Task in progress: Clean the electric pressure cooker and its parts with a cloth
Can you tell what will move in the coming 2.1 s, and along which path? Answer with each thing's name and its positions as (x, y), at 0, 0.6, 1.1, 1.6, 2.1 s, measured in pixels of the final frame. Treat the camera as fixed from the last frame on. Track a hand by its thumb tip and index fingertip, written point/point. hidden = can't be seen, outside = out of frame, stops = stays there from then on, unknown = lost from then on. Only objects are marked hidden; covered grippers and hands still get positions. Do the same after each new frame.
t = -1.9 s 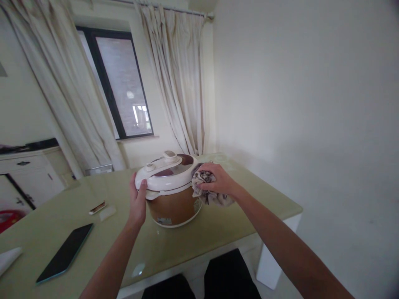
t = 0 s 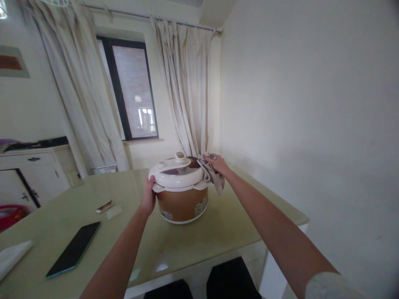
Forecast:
patterned gray cloth: (211, 170) (192, 175) (172, 180) (199, 170) (172, 182)
right hand: (203, 158)/(206, 158) (183, 174)/(184, 163) (158, 177)/(164, 169) (186, 165)/(190, 158) (161, 184)/(161, 170)

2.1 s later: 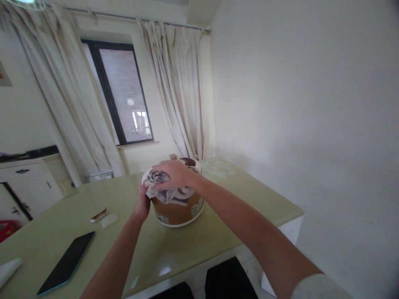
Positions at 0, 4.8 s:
patterned gray cloth: (166, 185) (197, 211)
right hand: (154, 188)/(153, 174) (194, 216)/(198, 199)

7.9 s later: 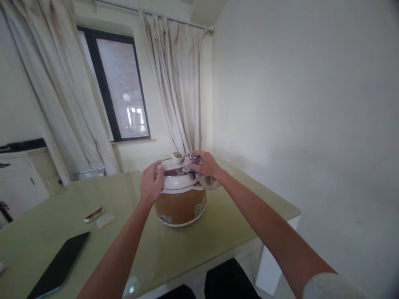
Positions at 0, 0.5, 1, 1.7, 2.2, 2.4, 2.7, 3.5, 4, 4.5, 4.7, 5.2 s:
patterned gray cloth: (198, 169) (183, 149) (203, 161) (202, 171) (209, 185) (197, 167) (196, 165) (182, 218) (176, 227) (160, 224) (172, 223) (173, 219)
left hand: (161, 167)/(162, 162) (165, 170)/(163, 163) (163, 171)/(162, 163) (163, 171)/(161, 162) (162, 171)/(162, 162) (162, 171)/(161, 162) (162, 171)/(161, 162) (154, 169)/(161, 162) (154, 171)/(161, 163) (155, 169)/(160, 162) (152, 171)/(158, 164) (152, 170)/(159, 164)
right hand: (188, 165)/(188, 154) (178, 152)/(179, 151) (198, 155)/(197, 159) (196, 169)/(197, 158) (208, 164)/(205, 166) (188, 166)/(190, 156) (189, 158)/(190, 152) (172, 227)/(169, 217) (157, 235)/(158, 233) (146, 236)/(148, 232) (161, 234)/(160, 232) (167, 231)/(162, 225)

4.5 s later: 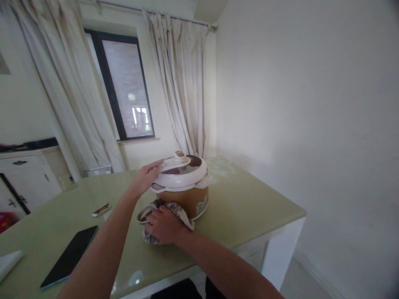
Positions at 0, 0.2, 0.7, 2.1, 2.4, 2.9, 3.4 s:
patterned gray cloth: (163, 220) (175, 220) (176, 216) (209, 186) (210, 187) (215, 197) (224, 172)
left hand: (159, 167)/(163, 160) (155, 169)/(161, 162) (156, 168)/(162, 162) (160, 172)/(161, 162) (160, 172)/(161, 162) (212, 172)/(213, 170) (207, 180)/(208, 175)
right hand: (150, 231)/(152, 227) (165, 230)/(164, 228) (170, 227)/(166, 221) (202, 179)/(203, 170) (205, 185)/(203, 174) (209, 204)/(208, 184) (226, 157)/(227, 156)

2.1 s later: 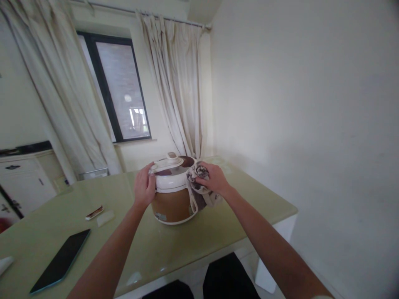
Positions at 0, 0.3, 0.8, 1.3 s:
patterned gray cloth: (201, 187) (202, 188) (207, 197) (216, 172)
left hand: (152, 173)/(154, 163) (153, 174)/(154, 164) (204, 173)/(205, 170) (199, 180)/(201, 176)
right hand: (194, 179)/(195, 171) (197, 186)/(195, 174) (201, 205)/(200, 184) (217, 158)/(219, 156)

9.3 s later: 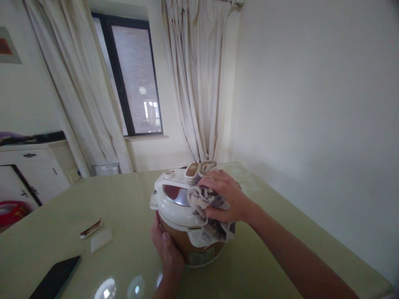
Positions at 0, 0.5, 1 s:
patterned gray cloth: (209, 202) (159, 208) (197, 220)
right hand: (201, 211)/(197, 189) (135, 239)/(137, 222) (205, 251)/(188, 218)

